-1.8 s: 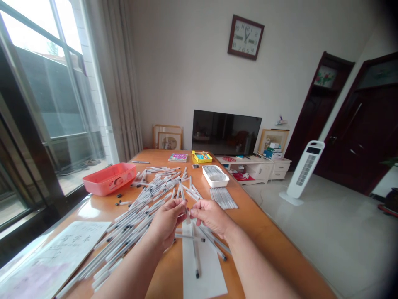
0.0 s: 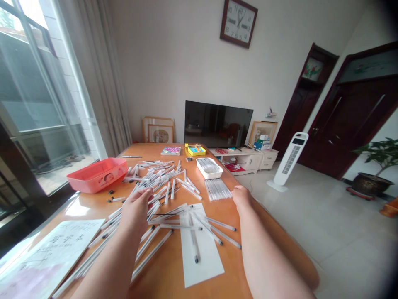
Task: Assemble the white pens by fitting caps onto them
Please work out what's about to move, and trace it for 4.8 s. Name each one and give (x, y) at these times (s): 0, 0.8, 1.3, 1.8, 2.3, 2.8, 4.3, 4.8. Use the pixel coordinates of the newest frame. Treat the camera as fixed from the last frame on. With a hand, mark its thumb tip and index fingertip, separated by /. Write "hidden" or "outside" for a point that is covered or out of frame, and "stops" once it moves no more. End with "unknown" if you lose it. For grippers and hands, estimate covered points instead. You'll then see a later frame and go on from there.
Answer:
white pen: hidden hidden hidden hidden hidden (189, 176) (197, 187) (188, 191)
left hand: (154, 189)/(152, 190) (141, 187)/(139, 189) (159, 194)/(155, 195) (177, 204)/(179, 202) (185, 199)/(186, 196) (191, 181)/(189, 183) unknown
right hand: (234, 190)/(233, 187) (231, 184)/(231, 180) (214, 193)/(213, 196) (212, 197)/(211, 199) (213, 194)/(211, 197) (214, 189)/(212, 193) (200, 198)/(195, 198) (194, 205)/(191, 205)

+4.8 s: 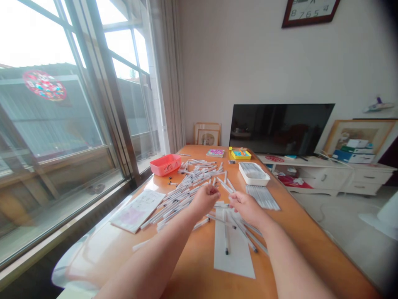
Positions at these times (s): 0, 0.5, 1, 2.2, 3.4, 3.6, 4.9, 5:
thin black pen refill: hidden hidden hidden (218, 200) (226, 190) (226, 189) (215, 187) (215, 187)
left hand: (221, 195)/(219, 196) (202, 200)/(206, 200) (202, 202)/(205, 204) (212, 199)/(213, 202) (213, 203)/(215, 204) (207, 192)/(210, 187) (194, 184)/(189, 185) (196, 185)/(191, 185)
right hand: (230, 201)/(228, 201) (238, 195)/(235, 193) (237, 198)/(235, 198) (226, 197)/(225, 200) (238, 192)/(238, 195) (240, 190)/(240, 194) (237, 188)/(237, 192) (238, 187)/(238, 191)

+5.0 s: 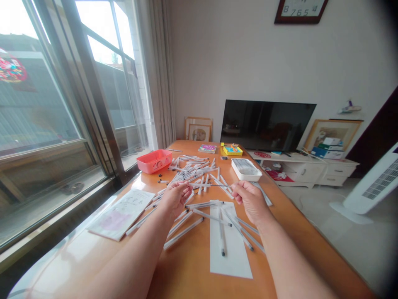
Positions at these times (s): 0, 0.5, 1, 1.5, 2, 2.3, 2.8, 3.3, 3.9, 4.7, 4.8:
white pen: (222, 185) (220, 192) (218, 189) (218, 183) (214, 195) (215, 194) (210, 197) (209, 193) stops
left hand: (189, 183)/(184, 183) (212, 198)/(209, 199) (214, 197)/(210, 199) (194, 184)/(193, 187) (181, 202)/(184, 198) (182, 203)/(186, 202) (194, 185)/(193, 190) (198, 185)/(196, 190) (199, 186)/(197, 191) (199, 186)/(200, 187) (197, 185)/(200, 186)
right hand: (234, 185)/(235, 189) (235, 180)/(229, 182) (218, 190)/(214, 190) (223, 192)/(217, 186) (219, 201)/(216, 196) (218, 200)/(216, 196) (215, 200)/(210, 197) stops

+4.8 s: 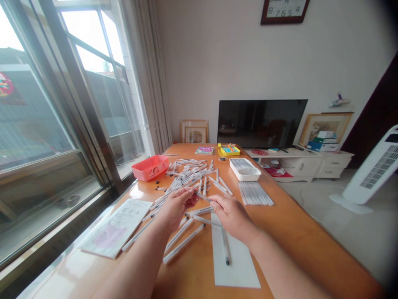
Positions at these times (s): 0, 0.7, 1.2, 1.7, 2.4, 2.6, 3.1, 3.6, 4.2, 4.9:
white pen: (207, 199) (207, 199) (207, 200) (208, 202) (201, 198) (201, 198) (198, 194) stops
left hand: (195, 191)/(198, 191) (196, 190)/(199, 190) (197, 191)/(200, 190) (198, 193)/(198, 190) (189, 189)/(189, 186) (188, 190)/(188, 186) (186, 188)/(185, 184) stops
right hand: (214, 204)/(208, 202) (213, 202)/(212, 213) (214, 202)/(210, 208) (224, 194)/(218, 194) (234, 210)/(229, 206) (232, 211)/(229, 209) (223, 199)/(217, 196) (222, 199)/(216, 196) (221, 201)/(220, 198) (225, 195)/(219, 190)

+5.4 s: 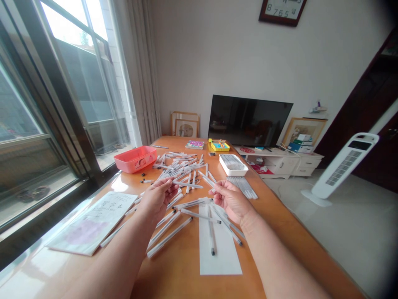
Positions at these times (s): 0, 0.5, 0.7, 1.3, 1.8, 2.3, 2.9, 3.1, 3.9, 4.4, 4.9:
white pen: (188, 184) (189, 185) (190, 185) (192, 185) (194, 186) (195, 186) (194, 185) (193, 184) (192, 185) (192, 188) (195, 194)
right hand: (215, 184)/(217, 186) (213, 183)/(215, 187) (212, 184)/(214, 187) (209, 186)/(210, 188) (210, 186)/(210, 189) (210, 186)/(211, 190) (209, 185)/(210, 187) (210, 184)/(211, 186) (210, 184)/(206, 188) (207, 192)/(204, 189) (206, 203)/(205, 203)

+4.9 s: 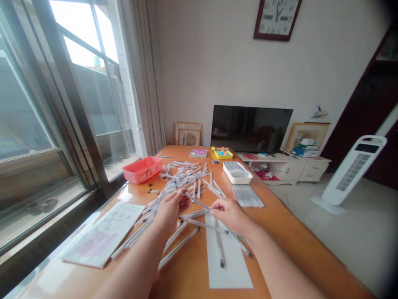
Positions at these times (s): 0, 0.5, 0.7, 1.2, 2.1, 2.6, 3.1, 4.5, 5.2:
white pen: (201, 203) (229, 187) (248, 190) (249, 195) hidden hidden hidden hidden hidden
thin black pen refill: hidden hidden hidden hidden hidden hidden hidden (204, 201) (219, 197)
left hand: (184, 191)/(187, 190) (185, 188)/(186, 191) (186, 189)/(185, 191) (185, 188)/(185, 192) (169, 183)/(169, 185) (163, 189)/(163, 190) (187, 206)/(189, 208) (198, 205)/(198, 206) (196, 196)/(195, 197)
right hand: (212, 212)/(211, 213) (234, 193)/(234, 196) (249, 195)/(249, 197) (251, 201)/(252, 202) (252, 187)/(250, 188) (227, 203)/(225, 204) (222, 204)/(222, 208) (226, 196)/(225, 201) (226, 191)/(224, 195)

